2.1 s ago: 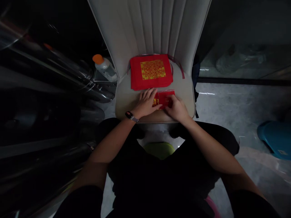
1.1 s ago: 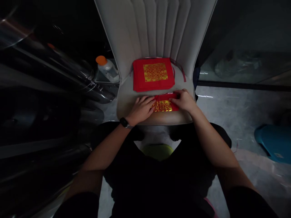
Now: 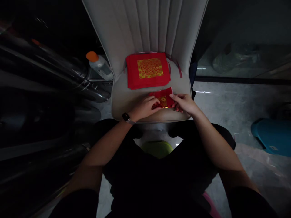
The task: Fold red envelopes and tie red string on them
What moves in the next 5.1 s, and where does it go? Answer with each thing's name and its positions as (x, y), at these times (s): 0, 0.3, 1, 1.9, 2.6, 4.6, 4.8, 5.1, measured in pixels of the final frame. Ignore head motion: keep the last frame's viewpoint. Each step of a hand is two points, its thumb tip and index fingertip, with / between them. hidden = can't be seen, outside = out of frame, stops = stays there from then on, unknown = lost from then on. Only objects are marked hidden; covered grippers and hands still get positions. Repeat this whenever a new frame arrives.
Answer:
left hand: (160, 108)/(159, 105) (156, 103)/(158, 101) (157, 103)/(160, 100) (157, 103)/(161, 98) (148, 100)/(147, 93) (150, 105)/(149, 102) (147, 98)/(146, 99) (144, 91)/(145, 91)
right hand: (169, 94)/(171, 101) (167, 102)/(161, 99) (167, 108)/(158, 103) (172, 100)/(170, 98) (152, 106)/(148, 101) (154, 109)/(152, 96) (156, 105)/(154, 96) (156, 104)/(157, 95)

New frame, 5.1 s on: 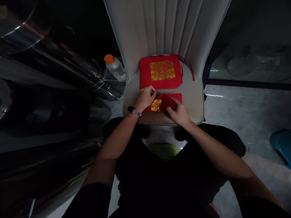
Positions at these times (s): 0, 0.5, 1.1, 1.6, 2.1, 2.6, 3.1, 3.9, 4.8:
thin red string: hidden hidden hidden (162, 93) (159, 92) (159, 93) (161, 93) (165, 93) (168, 93)
left hand: (155, 93)/(155, 93) (159, 101)/(161, 93) (156, 97)/(157, 99) (156, 99)/(157, 98) (155, 100)/(158, 97) (154, 100)/(157, 97) (154, 101)/(157, 98) (155, 104)/(158, 98) (160, 114)/(161, 100)
right hand: (166, 106)/(167, 97) (166, 108)/(163, 99) (156, 115)/(149, 107) (152, 115)/(147, 107) (156, 115)/(156, 101) (159, 117)/(157, 102) (161, 117)/(157, 108) (169, 105)/(170, 94) (174, 100)/(176, 92)

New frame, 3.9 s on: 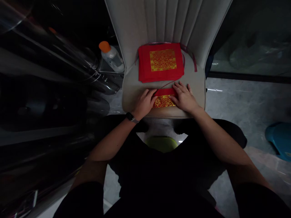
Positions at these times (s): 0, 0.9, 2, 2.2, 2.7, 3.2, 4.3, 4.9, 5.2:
left hand: (156, 96)/(158, 90) (161, 106)/(161, 93) (161, 100)/(170, 89) (161, 101)/(169, 93) (167, 104)/(168, 96) (167, 104)/(167, 95) (165, 105)/(168, 94) (167, 104)/(166, 96) (166, 103)/(167, 96)
right hand: (170, 97)/(171, 86) (175, 92)/(177, 83) (175, 98)/(174, 97) (179, 93)/(178, 93) (186, 88)/(188, 92) (176, 95)/(178, 93) (180, 94)/(177, 93) (182, 90)/(183, 90) (184, 87)/(183, 98)

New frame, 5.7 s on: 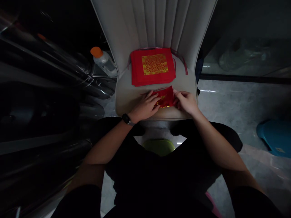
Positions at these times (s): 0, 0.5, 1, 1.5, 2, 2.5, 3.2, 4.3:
left hand: (159, 106)/(160, 99) (156, 105)/(159, 93) (157, 108)/(160, 97) (157, 108)/(160, 98) (157, 108)/(160, 97) (157, 108)/(160, 96) (157, 108)/(160, 96) (154, 109)/(160, 103)
right hand: (173, 89)/(173, 98) (166, 105)/(161, 102) (167, 109)/(159, 105) (166, 112)/(159, 106) (157, 118)/(157, 100) (158, 119)/(157, 101) (179, 97)/(176, 96) (169, 106)/(171, 104)

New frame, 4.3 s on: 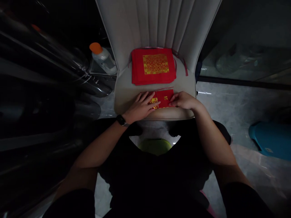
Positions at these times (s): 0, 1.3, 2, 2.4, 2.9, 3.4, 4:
thin red string: (165, 89) (162, 89) (158, 90) (158, 90) (158, 89) (160, 90) (163, 89)
left hand: (154, 109)/(160, 102) (148, 110)/(153, 102) (143, 104)/(149, 97) (142, 108)/(151, 99) (144, 102)/(149, 97) (149, 102)/(152, 97) (160, 108)/(158, 103)
right hand: (168, 106)/(171, 104) (155, 106)/(153, 98) (143, 124)/(136, 114) (161, 97)/(165, 89) (163, 96)/(164, 89) (169, 93)/(170, 93) (172, 89)/(174, 85)

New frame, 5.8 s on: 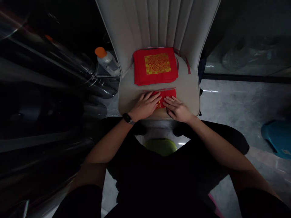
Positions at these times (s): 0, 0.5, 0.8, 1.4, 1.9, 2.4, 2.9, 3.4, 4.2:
thin red string: (166, 88) (166, 89) (166, 89) (152, 84) (155, 85) (158, 86) (161, 87) (150, 88) (162, 88)
right hand: (168, 111)/(161, 103) (169, 111)/(161, 104) (168, 110)/(161, 105) (171, 100)/(170, 94) (171, 93)/(171, 94) unknown

